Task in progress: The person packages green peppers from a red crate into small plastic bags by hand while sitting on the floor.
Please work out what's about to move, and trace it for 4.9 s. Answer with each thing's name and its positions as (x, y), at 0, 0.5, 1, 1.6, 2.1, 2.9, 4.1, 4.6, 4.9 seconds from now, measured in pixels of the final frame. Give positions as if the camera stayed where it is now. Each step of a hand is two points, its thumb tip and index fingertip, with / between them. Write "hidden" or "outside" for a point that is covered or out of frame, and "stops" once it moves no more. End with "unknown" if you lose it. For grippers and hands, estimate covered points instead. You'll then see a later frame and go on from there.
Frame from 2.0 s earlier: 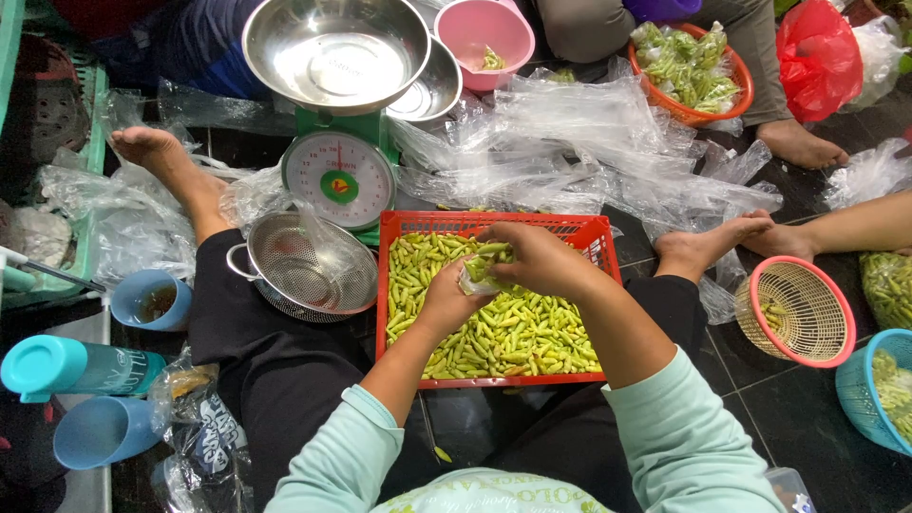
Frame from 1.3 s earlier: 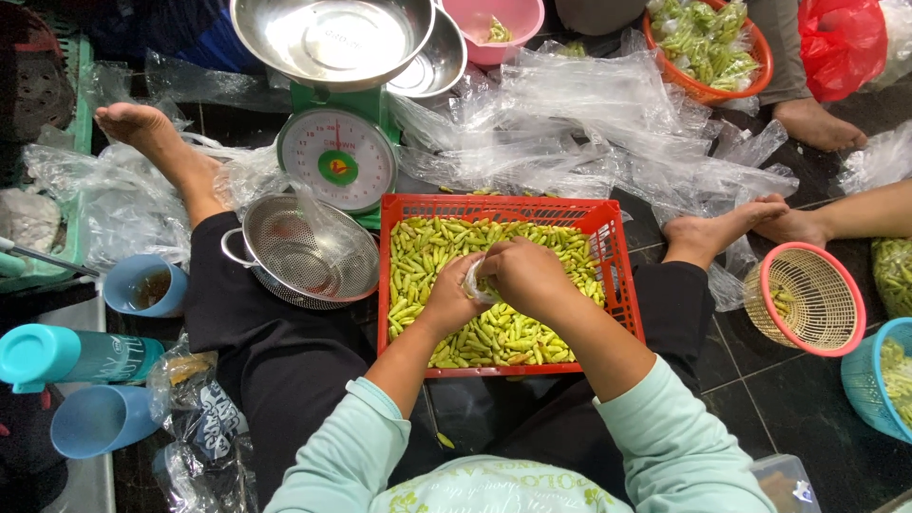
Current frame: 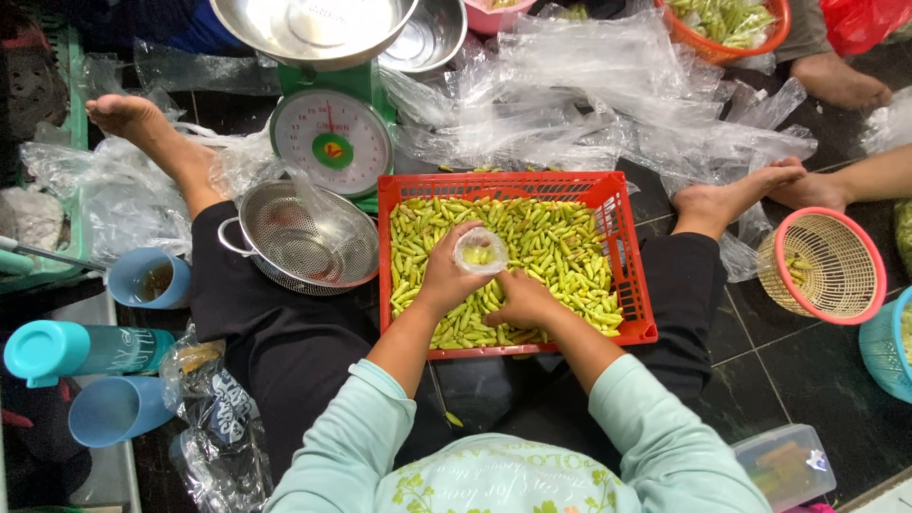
handful of green peppers: hidden (529, 280) (497, 238) hidden hidden hidden hidden hidden hidden
handful of green peppers: hidden hidden hidden hidden hidden hidden hidden (516, 229) (485, 251)
right hand: (484, 325)/(495, 281) (525, 299)/(514, 284) (494, 260)/(479, 240) (508, 220)/(494, 209) (481, 324)/(488, 283) (497, 255)/(488, 233) (503, 327)/(498, 314) (510, 248)/(507, 229) (492, 257)/(486, 246)

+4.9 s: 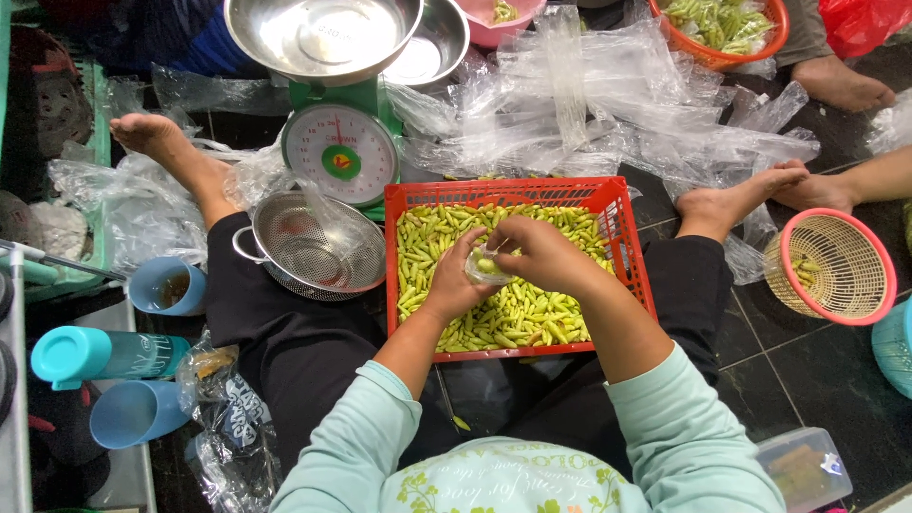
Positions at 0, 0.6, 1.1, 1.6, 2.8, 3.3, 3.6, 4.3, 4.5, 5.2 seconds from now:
small clear plastic bag of green peppers: (487, 266) (488, 267) (439, 31) (393, 39) (393, 39) (393, 39) (382, 32) (503, 284) (496, 263) (486, 281)
left hand: (506, 286)/(485, 230) (508, 292)/(470, 221) (464, 233)/(431, 197) (472, 240)/(444, 203) (474, 251)/(453, 232) (471, 247)/(452, 230) (458, 239)/(445, 221) (507, 298)/(501, 304) (486, 294)/(482, 302) (469, 252)/(474, 247)
right hand: (498, 262)/(492, 251) (505, 260)/(502, 250) outside (470, 77)/(474, 53) (507, 255)/(506, 240) (423, 67)/outside outside (529, 269)/(522, 251) (599, 240)/(613, 221) (509, 306)/(487, 310)

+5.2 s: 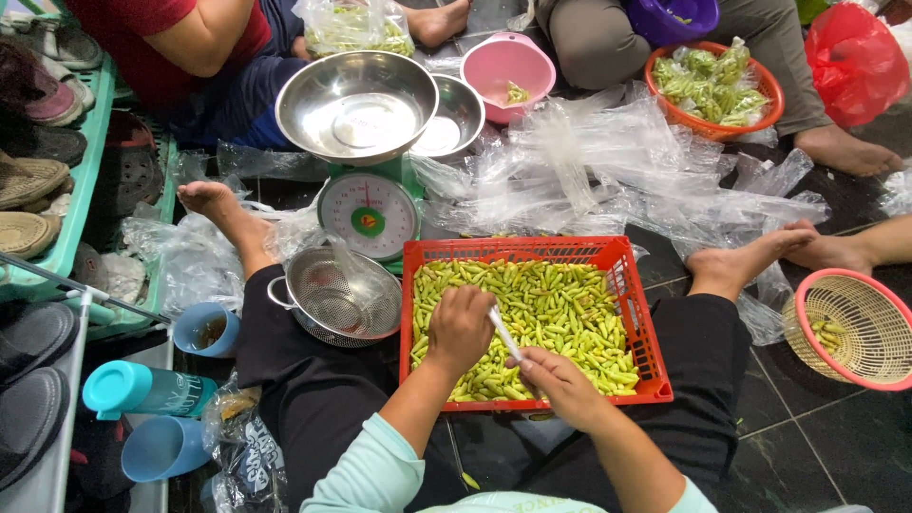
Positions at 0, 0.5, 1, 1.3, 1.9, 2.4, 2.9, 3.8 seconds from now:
small clear plastic bag of green peppers: (504, 336) (520, 374) (498, 346) (494, 339) (497, 341) (497, 351) (493, 344) (531, 337)
left hand: (487, 307)/(491, 303) (515, 366)/(525, 363) (489, 342)/(501, 326) (486, 336)/(492, 323) (490, 350)/(495, 328) (494, 358)/(493, 321) (508, 353)/(499, 301) (530, 350)/(511, 352)
right hand: (526, 362)/(504, 366) (529, 347)/(523, 351) (499, 353)/(497, 338) (488, 362)/(489, 348) (499, 354)/(500, 346) (506, 349)/(502, 345) (513, 338)/(504, 330) (536, 348)/(527, 312)

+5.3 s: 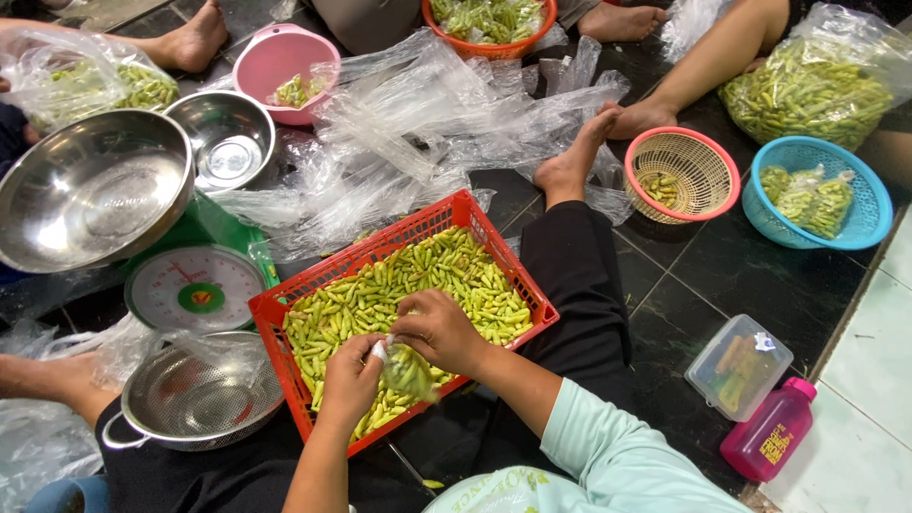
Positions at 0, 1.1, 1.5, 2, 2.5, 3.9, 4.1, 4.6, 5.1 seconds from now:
small clear plastic bag of green peppers: (405, 369) (392, 361) (382, 354) (373, 315) (392, 317) (408, 332) (414, 331) (438, 260) hidden
left hand: (380, 354)/(386, 342) (394, 366)/(395, 362) (390, 358)/(394, 355) (370, 341)/(365, 330) (376, 295)/(366, 295) (394, 314)/(407, 300) (401, 317)/(418, 316) (416, 328)/(388, 298) (395, 326)/(382, 311)
right hand: (399, 340)/(395, 331) (397, 351)/(393, 346) (387, 357)/(388, 352) (397, 339)/(393, 333) (403, 314)/(404, 302) (399, 318)/(405, 318) (402, 307)/(413, 310) (444, 219)/(443, 220) (443, 192)/(442, 186)

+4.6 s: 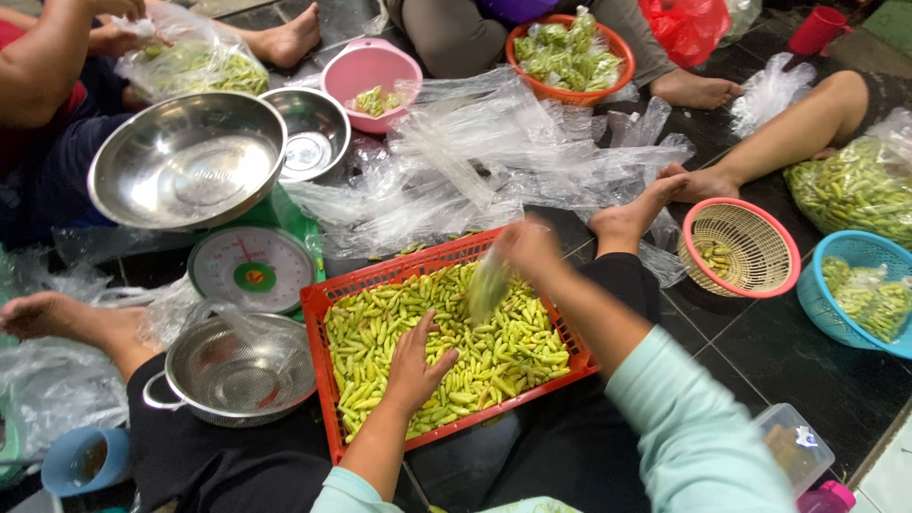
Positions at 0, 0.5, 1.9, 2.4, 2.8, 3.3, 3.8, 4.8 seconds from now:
long clear plastic bag: (449, 160) (464, 169) (425, 242) (397, 291) (398, 306) (426, 330) (417, 329) (405, 347)
left hand: (456, 349)/(432, 313) (435, 342)/(423, 324) (433, 341)/(401, 312) (436, 370)/(420, 351) (414, 384)/(421, 376) (401, 364)/(407, 366) (408, 371)/(408, 365) (396, 379)/(392, 365)
right hand: (502, 247)/(500, 248) (502, 220)/(502, 214) (427, 240)/(430, 253) (434, 373)/(429, 326) (443, 366)/(437, 350) (441, 385)/(431, 386) (424, 393)/(421, 374) (426, 389)/(412, 383)

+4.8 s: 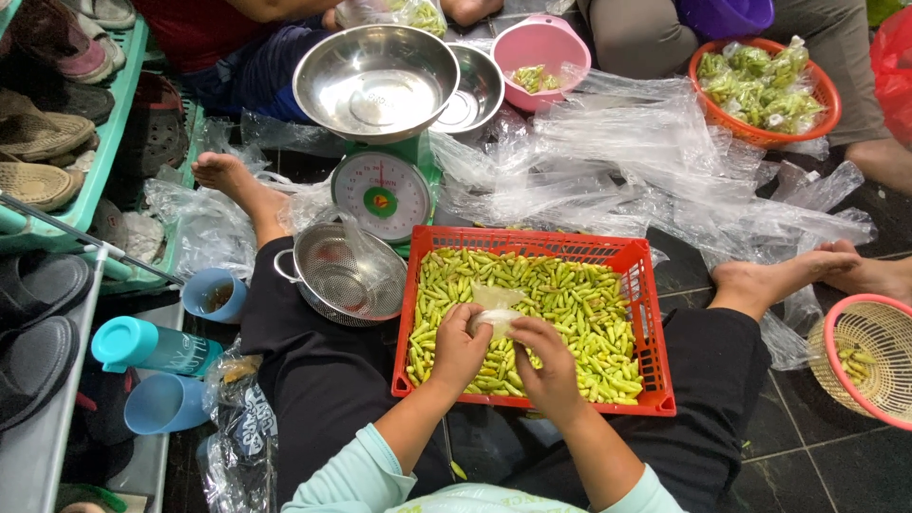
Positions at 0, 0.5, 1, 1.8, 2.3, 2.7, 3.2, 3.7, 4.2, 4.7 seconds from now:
long clear plastic bag: (496, 308) (495, 326) (500, 332) (497, 313) (496, 307) (492, 303) (495, 307) (496, 304) (498, 302) (488, 300)
handful of green peppers: hidden hidden hidden hidden hidden hidden hidden hidden (524, 288) (492, 296)
left hand: (486, 327)/(487, 314) (510, 344)/(514, 337) (456, 322)/(461, 310) (504, 324)/(492, 272) (506, 316)/(486, 269) (503, 315)/(478, 267) (506, 318)/(481, 269) (511, 320)/(483, 270) (517, 325)/(490, 271) (511, 323)/(476, 262)
right hand: (514, 344)/(505, 332) (513, 340)/(502, 336) (533, 352)/(534, 330) (575, 334)/(603, 313) (562, 347)/(592, 334) (574, 322)/(602, 318) (527, 354)/(557, 319) (536, 368)/(540, 332) (515, 308)/(515, 282) (502, 308)/(487, 293)

